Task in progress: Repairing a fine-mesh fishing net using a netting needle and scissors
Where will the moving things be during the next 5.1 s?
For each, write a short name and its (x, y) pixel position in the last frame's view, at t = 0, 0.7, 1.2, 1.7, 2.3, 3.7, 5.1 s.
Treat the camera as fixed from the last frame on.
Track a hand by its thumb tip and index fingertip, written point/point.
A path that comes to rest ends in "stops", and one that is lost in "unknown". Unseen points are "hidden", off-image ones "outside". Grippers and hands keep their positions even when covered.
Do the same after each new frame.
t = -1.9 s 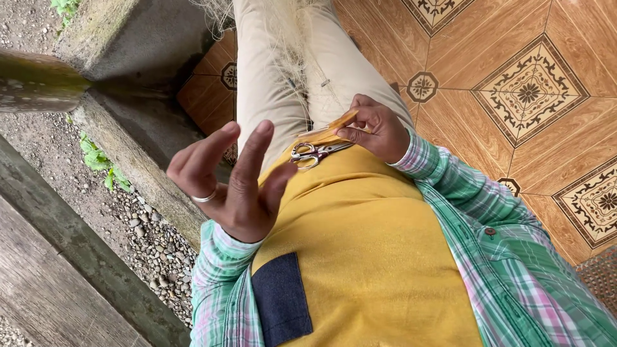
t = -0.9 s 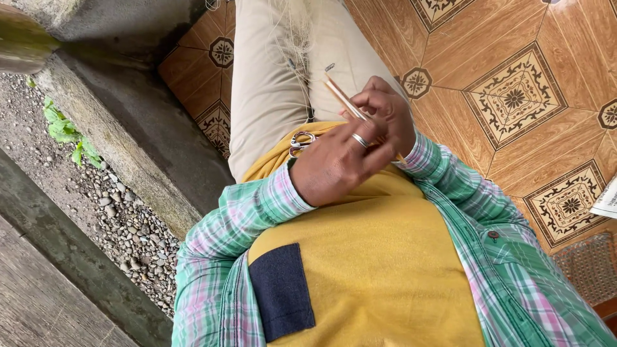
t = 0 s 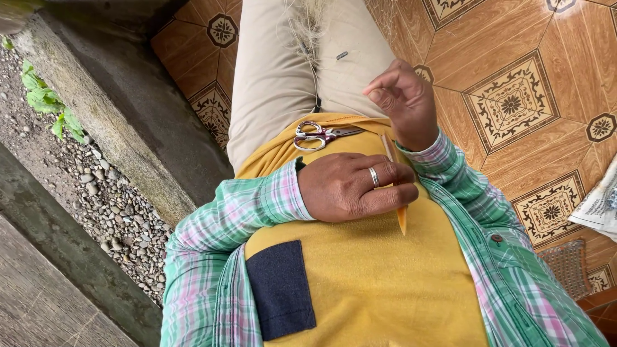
orange netting needle: (395, 183) (302, 158) (261, 144) (283, 125) (327, 104) (362, 113) (321, 158)
pale fine-mesh fishing net: (320, 29) (315, 39) (313, 36) (309, 42) (312, 46) (318, 31) (313, 37)
left hand: (400, 192)/(415, 187) (327, 164)/(321, 146) (276, 151)/(280, 135) (293, 118)/(301, 108) (323, 103)/(316, 97) (365, 117)/(369, 104) (341, 145)/(338, 144)
right hand: (371, 90)/(370, 93) (364, 91)/(366, 94) (361, 95)/(361, 97) (361, 97)/(360, 98) (361, 98)/(360, 97) (355, 98)/(356, 101) (354, 93)/(355, 95)

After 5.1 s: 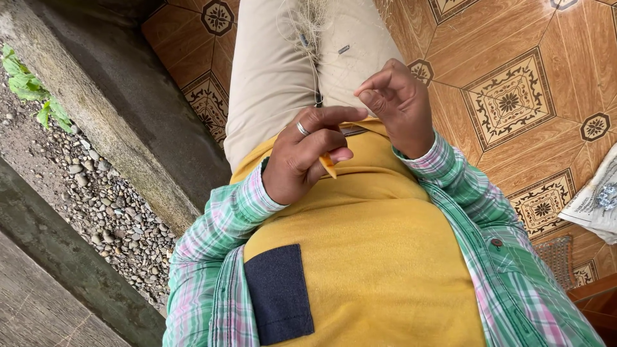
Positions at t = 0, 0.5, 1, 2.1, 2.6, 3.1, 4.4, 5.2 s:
orange netting needle: (326, 162) (337, 122) (339, 128) (332, 135) (331, 144) (324, 155) (326, 161) (322, 171)
left hand: (348, 149)/(344, 147) (345, 124)/(339, 116) (346, 130)/(335, 130) (345, 133)/(339, 131) (344, 141)/(337, 142) (335, 149)/(331, 151) (337, 153)/(327, 159) (335, 160)/(327, 164)
right hand: (360, 92)/(360, 94) (357, 94)/(357, 97) (356, 96)/(353, 98) (344, 111)/(337, 110) (350, 107)/(341, 105) (350, 107)/(341, 106) (348, 119)/(345, 106) (339, 116)/(339, 116)

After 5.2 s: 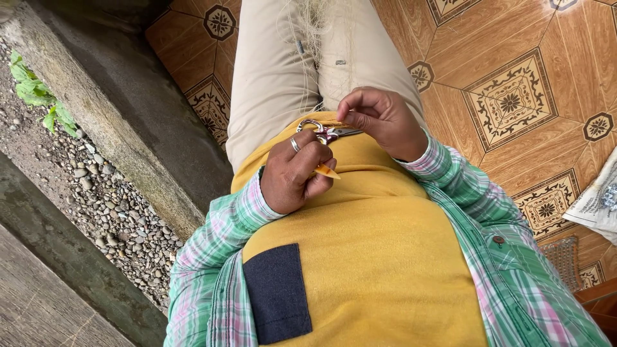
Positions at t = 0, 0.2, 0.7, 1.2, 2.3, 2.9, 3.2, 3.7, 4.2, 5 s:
orange netting needle: (322, 170) (330, 168) (342, 176) (292, 137) (317, 163) (361, 146) (361, 148) (342, 101) (359, 55) (396, 139)
pale fine-mesh fishing net: (317, 39) (319, 36) (318, 37) (317, 38) outside outside outside (315, 0) outside (311, 12)
left hand: (334, 159)/(326, 163) (341, 160)/(333, 164) (347, 168)/(339, 170) (303, 134)/(302, 145) (328, 154)/(323, 162) (365, 150)/(352, 148) (362, 143)/(351, 141) (347, 95)/(338, 104) (347, 54)/(339, 57) (387, 123)/(384, 120)
right hand: (339, 116)/(338, 116) (340, 119)/(342, 117) (345, 114)/(345, 113) (343, 134)/(341, 129) (338, 119)/(340, 113) (361, 82)/(356, 66) (374, 86)/(369, 68) (361, 100)/(363, 89) (372, 88)/(378, 87) (384, 80)/(383, 55)

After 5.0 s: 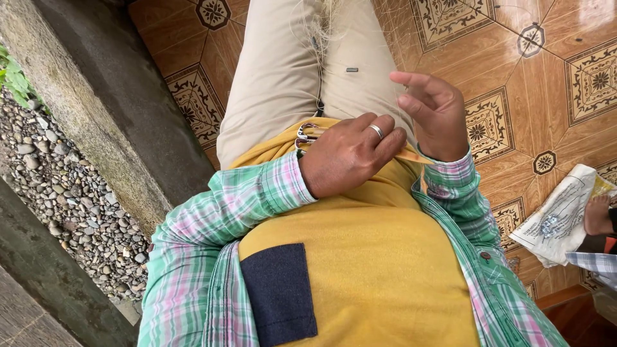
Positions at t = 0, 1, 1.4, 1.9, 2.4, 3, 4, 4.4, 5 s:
orange netting needle: (405, 155) (417, 170) (417, 171) (414, 168) (412, 166) (367, 87) (295, 114) (342, 180) (329, 179)
pale fine-mesh fishing net: (333, 21) (329, 29) (328, 31) (331, 28) (332, 29) (334, 27) (346, 25) (345, 25) (341, 29)
left hand: (397, 140)/(395, 136) (405, 156)/(416, 146) (404, 156)/(418, 143) (398, 155)/(412, 142) (395, 153)/(406, 142) (387, 99)/(395, 78) (307, 116)/(323, 85) (358, 189)/(374, 145) (333, 183)/(318, 175)
right hand: (394, 97)/(395, 74) (401, 93)/(395, 76) (397, 102)/(391, 88) (386, 111)/(390, 88) (392, 99)/(394, 90) (405, 113)/(407, 106) (413, 93)/(413, 87) (417, 77)/(417, 74) (429, 68)/(421, 74)

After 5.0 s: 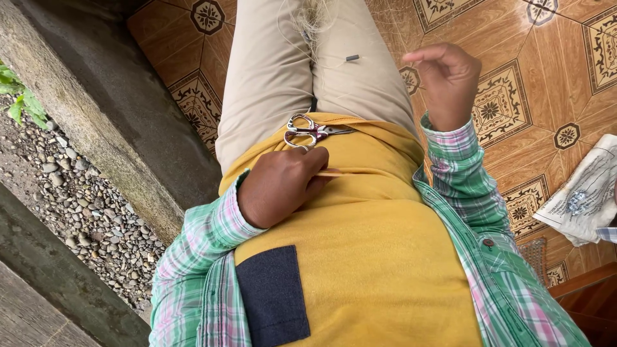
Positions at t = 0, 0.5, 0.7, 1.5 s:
orange netting needle: (323, 173) (327, 178) (327, 179) (326, 86)
left hand: (328, 178)/(312, 170) (334, 181)/(322, 173) (334, 181)/(322, 174) (355, 80)/(330, 95)
right hand: (417, 49)/(409, 57) (419, 52)/(415, 56) (419, 51)/(416, 53) (424, 50)/(424, 46)

